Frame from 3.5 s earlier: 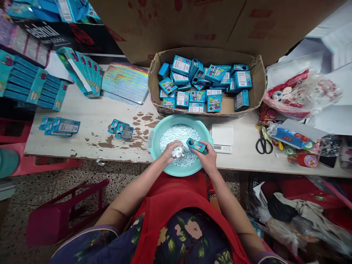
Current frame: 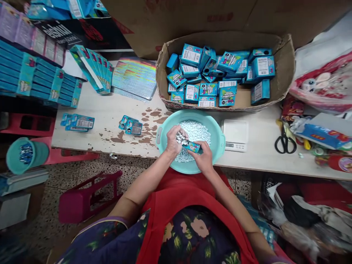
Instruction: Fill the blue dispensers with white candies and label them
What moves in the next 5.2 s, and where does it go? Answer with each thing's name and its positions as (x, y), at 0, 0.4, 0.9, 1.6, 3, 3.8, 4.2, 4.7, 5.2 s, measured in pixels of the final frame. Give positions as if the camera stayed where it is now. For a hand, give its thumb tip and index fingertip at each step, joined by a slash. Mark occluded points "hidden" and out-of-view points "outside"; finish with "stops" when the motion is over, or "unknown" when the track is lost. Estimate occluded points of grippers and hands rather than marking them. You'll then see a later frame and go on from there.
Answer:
blue candy dispenser box: (191, 147) (192, 147) (194, 145) (226, 146) (204, 148) (195, 148) (243, 142) (243, 129) (243, 129)
left hand: (181, 126)/(181, 134) (185, 126)/(184, 135) (189, 126)/(188, 135) (181, 126)/(181, 135) (189, 140)/(187, 143) (182, 125)/(183, 137) (184, 136)/(181, 142) (187, 141)/(186, 144) (188, 136)/(184, 142)
right hand: (189, 150)/(193, 144) (188, 148)/(193, 142) (189, 148)/(193, 141) (223, 151)/(231, 143) (203, 151)/(208, 145) (192, 151)/(197, 144) (239, 146)/(251, 141) (253, 137)/(264, 132) (269, 146)/(265, 144)

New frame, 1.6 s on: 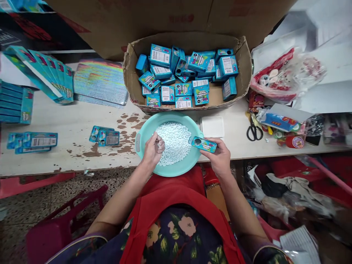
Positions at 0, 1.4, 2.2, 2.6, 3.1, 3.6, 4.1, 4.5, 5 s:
blue candy dispenser box: (204, 144) (185, 148) (176, 150) (218, 139) (218, 125) (218, 125) (220, 125) (143, 137) (115, 131)
left hand: (157, 132)/(159, 141) (170, 143)/(168, 147) (157, 131)/(161, 143) (164, 140)/(162, 147) (169, 144)/(168, 147) (169, 139)/(166, 146) (173, 148)/(171, 143) (143, 139)/(136, 131) (116, 133)/(113, 131)
right hand: (200, 151)/(207, 141) (184, 152)/(188, 145) (173, 154)/(177, 147) (214, 143)/(224, 137) (227, 132)/(236, 126) (241, 138)/(238, 136) (216, 126)/(225, 123) (168, 136)/(173, 120) (191, 69)/(200, 54)

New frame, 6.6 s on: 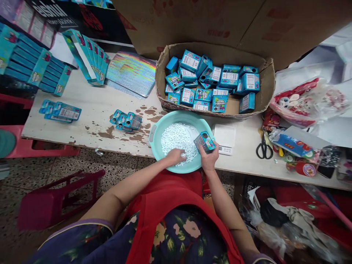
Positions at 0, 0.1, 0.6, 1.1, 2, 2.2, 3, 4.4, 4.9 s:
blue candy dispenser box: (205, 142) (203, 142) (186, 148) (186, 147) (201, 144) (205, 143) (186, 144) (191, 145) (199, 145)
left hand: (186, 157)/(184, 156) (186, 151)/(183, 152) (180, 129)/(179, 133) (182, 124)/(181, 130) (182, 129)/(183, 130) (194, 156)/(195, 153) (178, 128)/(176, 132) (189, 122)/(190, 126) (176, 133)/(174, 133)
right hand: (200, 144)/(209, 141) (198, 145)/(206, 140) (184, 152)/(187, 145) (183, 150)/(186, 143) (197, 147)/(203, 140) (202, 145)/(209, 140) (185, 147)/(188, 141) (189, 146)/(193, 139) (197, 148)/(202, 141)

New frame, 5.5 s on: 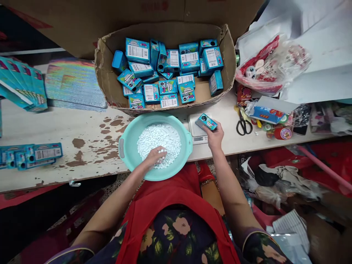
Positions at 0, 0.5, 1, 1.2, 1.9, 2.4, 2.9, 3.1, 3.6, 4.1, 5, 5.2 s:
blue candy dispenser box: (206, 122) (206, 124) (207, 123) (199, 128) (179, 144) (206, 124) (205, 123) (205, 123) (205, 123) (171, 144) (171, 146) (160, 148)
left hand: (167, 152)/(166, 153) (159, 136)/(161, 142) (162, 135)/(161, 143) (152, 128)/(156, 139) (146, 125)/(153, 136) (165, 150)/(165, 147) (163, 146)/(164, 145) (163, 146)/(164, 145) (161, 144)/(163, 144) (154, 133)/(160, 137) (154, 152)/(156, 139) (157, 155)/(157, 140)
right hand: (204, 126)/(211, 121) (228, 137)/(231, 132) (205, 126)/(213, 118) (193, 133)/(199, 124) (175, 148)/(179, 139) (205, 126)/(211, 119) (234, 134)/(235, 131) (229, 132)/(229, 129) (203, 130)/(209, 123) (171, 149)/(169, 140) (170, 151)/(173, 141) (162, 152)/(164, 142)

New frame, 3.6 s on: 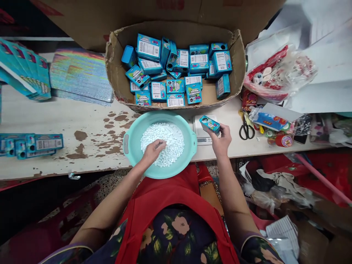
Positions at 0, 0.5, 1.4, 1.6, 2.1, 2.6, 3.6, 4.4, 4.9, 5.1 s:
blue candy dispenser box: (210, 125) (176, 143) (176, 145) (165, 146) (94, 121) stops
blue candy dispenser box: (194, 93) (194, 93) (194, 93) (194, 93) (194, 93) (193, 98) (172, 140) (187, 141) (185, 140) (183, 141)
left hand: (165, 142)/(167, 142) (160, 131)/(165, 136) (158, 150)/(161, 137) (161, 153)/(163, 138) (96, 125)/(84, 124) (161, 138)/(158, 130) (174, 147)/(169, 142) (165, 154)/(163, 146) (174, 162)/(172, 161) (168, 154)/(166, 156)
right hand: (208, 131)/(215, 125) (177, 148)/(175, 139) (174, 150)/(178, 141) (167, 151)/(170, 141) (195, 76)/(199, 76) (191, 96)/(197, 86) (174, 154)/(184, 134) (182, 148)/(192, 140) (180, 146)/(190, 140) (178, 146)/(185, 138)

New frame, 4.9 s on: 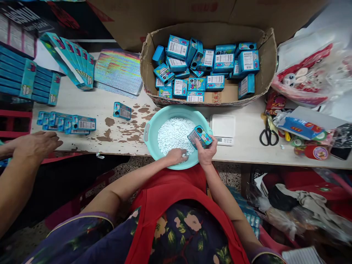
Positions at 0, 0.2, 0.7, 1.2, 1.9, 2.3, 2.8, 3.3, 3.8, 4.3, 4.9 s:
blue candy dispenser box: (200, 136) (199, 137) (181, 144) (181, 141) (185, 141) (198, 136) (197, 135) (181, 143) (183, 142) (183, 140) (191, 142)
left hand: (187, 156)/(185, 156) (183, 147)/(180, 149) (172, 125)/(172, 128) (171, 123)/(172, 127) (172, 123)/(174, 128) (190, 149)/(190, 147) (176, 157)/(174, 155) (170, 124)/(170, 127) (173, 120)/(173, 128) (175, 122)/(176, 129) (177, 145)/(172, 139)
right hand: (197, 140)/(207, 135) (194, 139)/(202, 133) (177, 147)/(181, 140) (175, 145)/(179, 137) (180, 144)/(184, 136) (195, 139)/(201, 132) (193, 138)/(200, 132) (178, 145)/(181, 138) (178, 145)/(182, 137) (178, 144)/(182, 137) (188, 145)/(193, 137)

